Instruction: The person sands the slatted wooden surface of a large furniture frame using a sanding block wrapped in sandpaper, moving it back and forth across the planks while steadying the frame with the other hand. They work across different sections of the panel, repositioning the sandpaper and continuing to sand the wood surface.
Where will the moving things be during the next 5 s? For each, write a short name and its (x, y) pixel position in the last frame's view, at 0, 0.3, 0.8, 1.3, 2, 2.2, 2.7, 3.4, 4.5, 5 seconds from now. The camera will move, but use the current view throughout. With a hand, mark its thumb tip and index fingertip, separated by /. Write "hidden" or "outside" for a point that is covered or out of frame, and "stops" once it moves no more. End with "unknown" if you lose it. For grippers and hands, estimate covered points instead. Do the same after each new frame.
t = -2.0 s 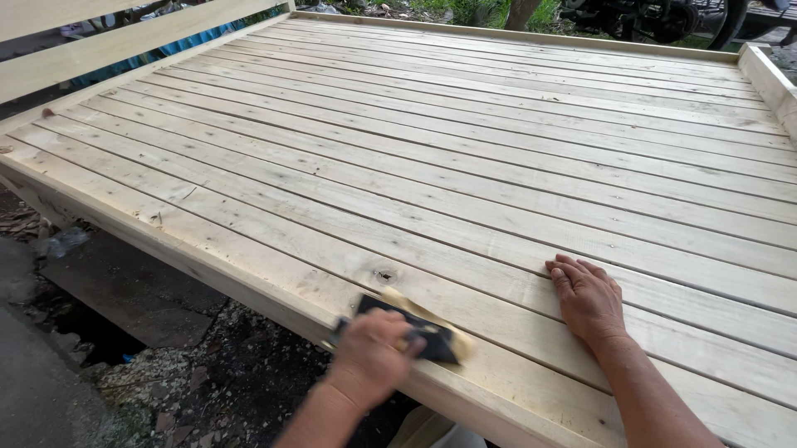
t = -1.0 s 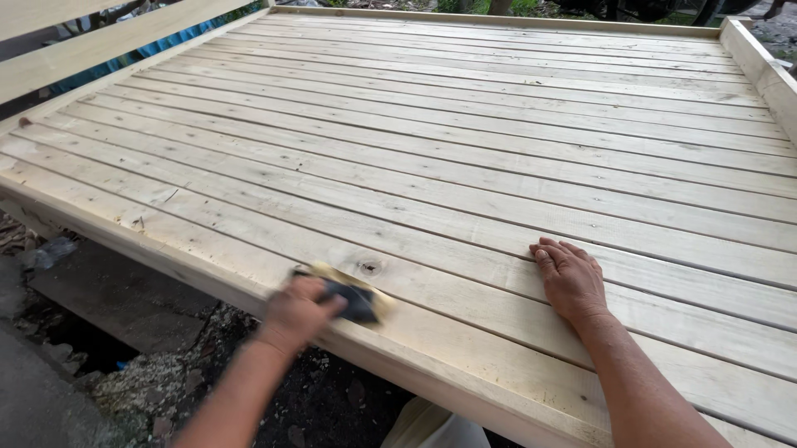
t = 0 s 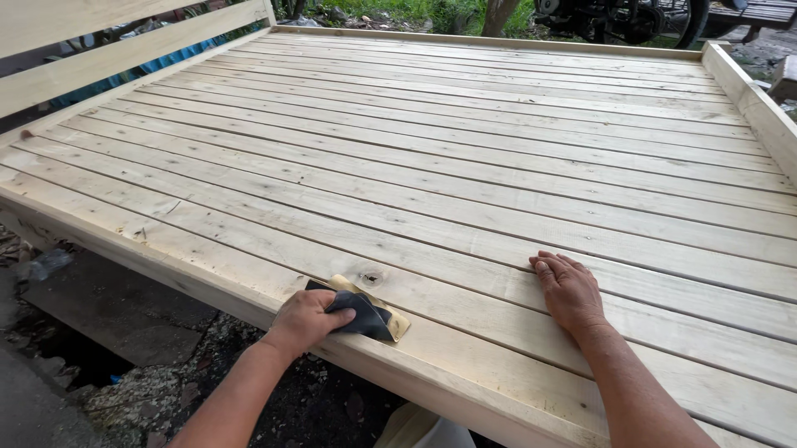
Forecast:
black and yellow sandpaper sheets: (356, 311) (454, 352) (394, 324) (385, 320) (547, 395) (570, 402) (673, 446) (635, 433) outside outside
left hand: (355, 309)/(348, 310) (472, 369)/(455, 372) (398, 333)/(384, 335) (392, 329)/(379, 321) (573, 411)/(541, 414) (604, 426)/(567, 423) outside outside outside outside
right hand: (540, 261)/(533, 259) (542, 262)/(534, 260) (542, 262)/(534, 260) (543, 262)/(533, 263) (585, 280)/(569, 276) (591, 283)/(574, 280) (710, 328)/(686, 319) (730, 326)/(701, 317) outside/(794, 336) outside

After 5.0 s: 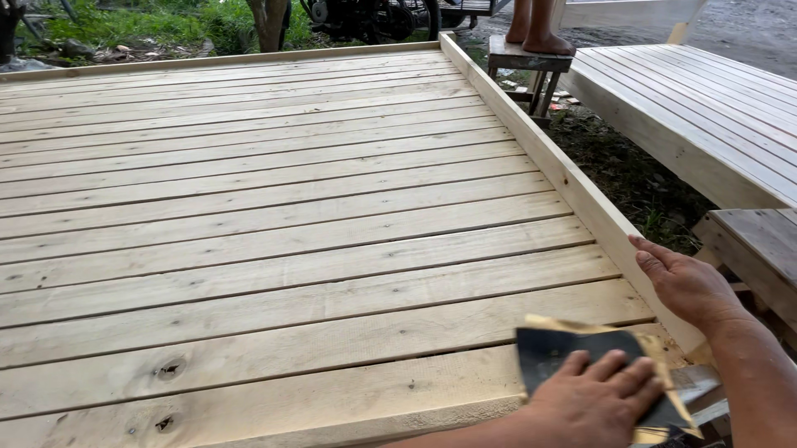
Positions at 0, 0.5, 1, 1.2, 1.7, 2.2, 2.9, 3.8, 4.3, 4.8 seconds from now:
black and yellow sandpaper sheets: (595, 376) (629, 379) (610, 376) (611, 376) (626, 375) (633, 377) (517, 396) (518, 400) (527, 391) (500, 394)
left hand: (638, 447)/(652, 387) outside/(686, 398) (668, 425)/(671, 372) (657, 431)/(663, 373) (679, 437)/(689, 375) (682, 443)/(696, 371) outside/(587, 395) outside/(574, 397) outside/(587, 397) outside/(560, 395)
right hand: (638, 256)/(636, 238) (648, 246)/(627, 241) (645, 246)/(621, 245) (643, 249)/(622, 248) (660, 246)/(626, 253) (654, 244)/(623, 249) (662, 250)/(620, 258) (524, 254)/(501, 270) (527, 251)/(503, 267) (527, 247)/(504, 264)

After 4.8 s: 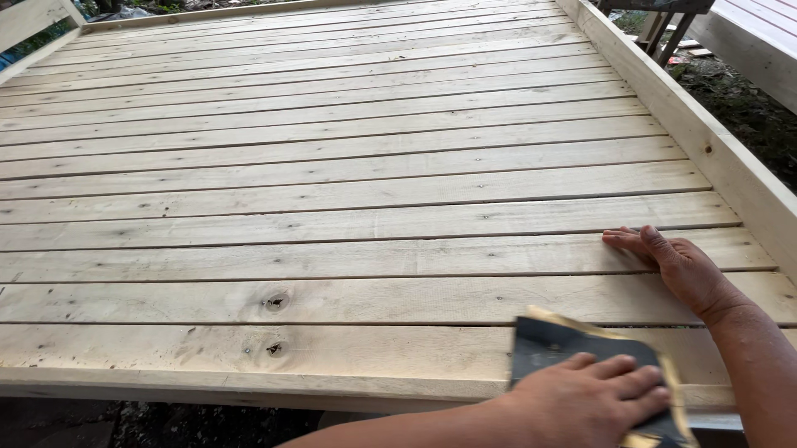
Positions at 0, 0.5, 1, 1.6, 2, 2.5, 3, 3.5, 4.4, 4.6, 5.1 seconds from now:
black and yellow sandpaper sheets: (595, 376) (577, 373) (548, 375) (591, 374) (578, 373) (615, 364) (506, 357) (507, 353) (564, 351) (541, 360) (593, 362)
left hand: (636, 446)/(671, 390) (618, 441)/(654, 389) (588, 440)/(622, 388) (625, 434)/(667, 388) (619, 433)/(649, 389) (654, 424)/(682, 381) (532, 425)/(569, 387) (510, 417)/(559, 395) (585, 412)/(629, 389) (562, 420)/(610, 398) (613, 433)/(670, 399)
right hand: (645, 222)/(606, 238) (648, 225)/(608, 241) (649, 224)/(608, 241) (649, 218)/(606, 237) (769, 206)/(704, 220) (735, 195)/(673, 214) (535, 200)/(508, 216) (545, 205)/(517, 225) (550, 202)/(518, 224) (596, 212)/(559, 235) (643, 206)/(603, 226)

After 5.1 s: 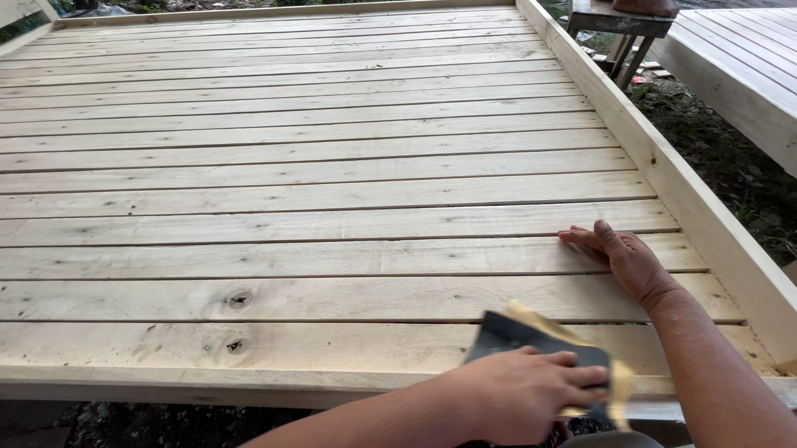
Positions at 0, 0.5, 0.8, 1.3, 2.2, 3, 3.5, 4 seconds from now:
black and yellow sandpaper sheets: (545, 365) (578, 360) (512, 366) (490, 367) (490, 362) (452, 361) (386, 346) (257, 336)
left hand: (561, 432)/(614, 399) (584, 425)/(640, 391) (525, 429)/(574, 384) (486, 427)/(551, 388) (493, 420)/(548, 388) (479, 433)/(510, 378) (407, 390)/(437, 351) (301, 358)/(314, 324)
right hand: (596, 217)/(562, 236) (599, 216)/(563, 233) (592, 218)/(557, 236) (591, 218)/(560, 237) (532, 256)/(527, 227) (545, 243)/(533, 227) (545, 246)/(536, 225) (473, 230)/(476, 208)

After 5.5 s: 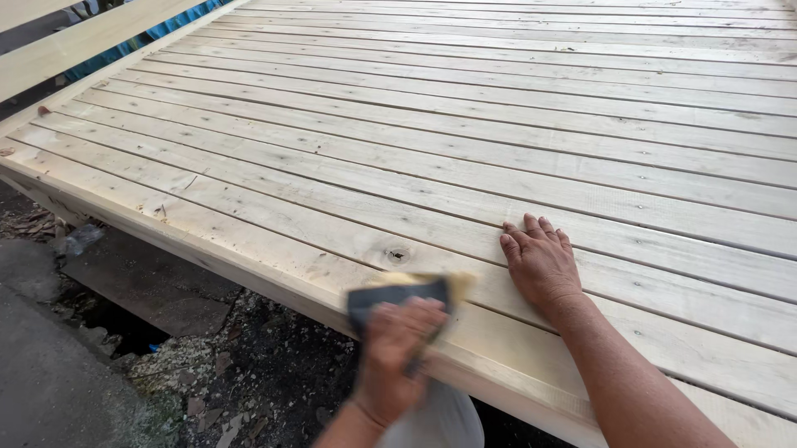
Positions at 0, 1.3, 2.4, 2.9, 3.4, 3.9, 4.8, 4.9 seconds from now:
black and yellow sandpaper sheets: (405, 310) (287, 280) (318, 288) (348, 312) (399, 325) (375, 306) (396, 247) (440, 259)
left hand: (427, 349)/(433, 313) (323, 268)/(314, 252) (349, 292)/(324, 274) (384, 310)/(380, 295) (422, 327)/(412, 302) (396, 301)/(390, 275) (435, 248)/(432, 227) (459, 269)/(462, 240)
right hand: (504, 236)/(507, 222) (491, 238)/(491, 228) (486, 230)/(474, 234) (485, 228)/(472, 234) (486, 224)/(473, 230) (482, 226)/(470, 231) (516, 207)/(506, 203) (518, 201)/(508, 196)

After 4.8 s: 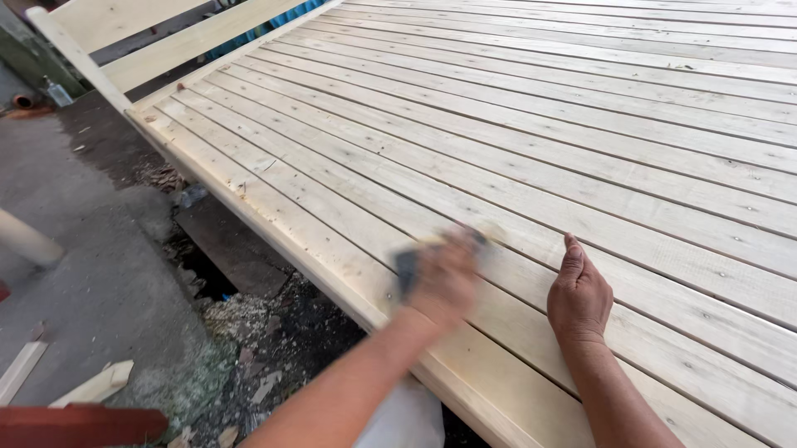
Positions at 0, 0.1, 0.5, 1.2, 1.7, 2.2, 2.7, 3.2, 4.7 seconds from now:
black and yellow sandpaper sheets: (438, 261) (483, 280) (429, 222) (465, 203) (515, 213) (522, 193) (449, 153) (428, 143) (535, 183)
left hand: (477, 271)/(479, 248) (501, 296)/(511, 266) (455, 237)/(469, 207) (479, 221)/(497, 198) (524, 231)/(543, 212) (548, 209)/(555, 181) (481, 157)/(488, 136) (460, 145)/(458, 121) (553, 196)/(560, 194)
right hand: (574, 245)/(567, 237) (578, 239)/(571, 230) (566, 217)/(562, 215) (562, 212)/(590, 195) (590, 225)/(615, 211) (599, 228)/(621, 210) (612, 231)/(638, 214) (607, 226)/(633, 210) (646, 224)/(658, 212)

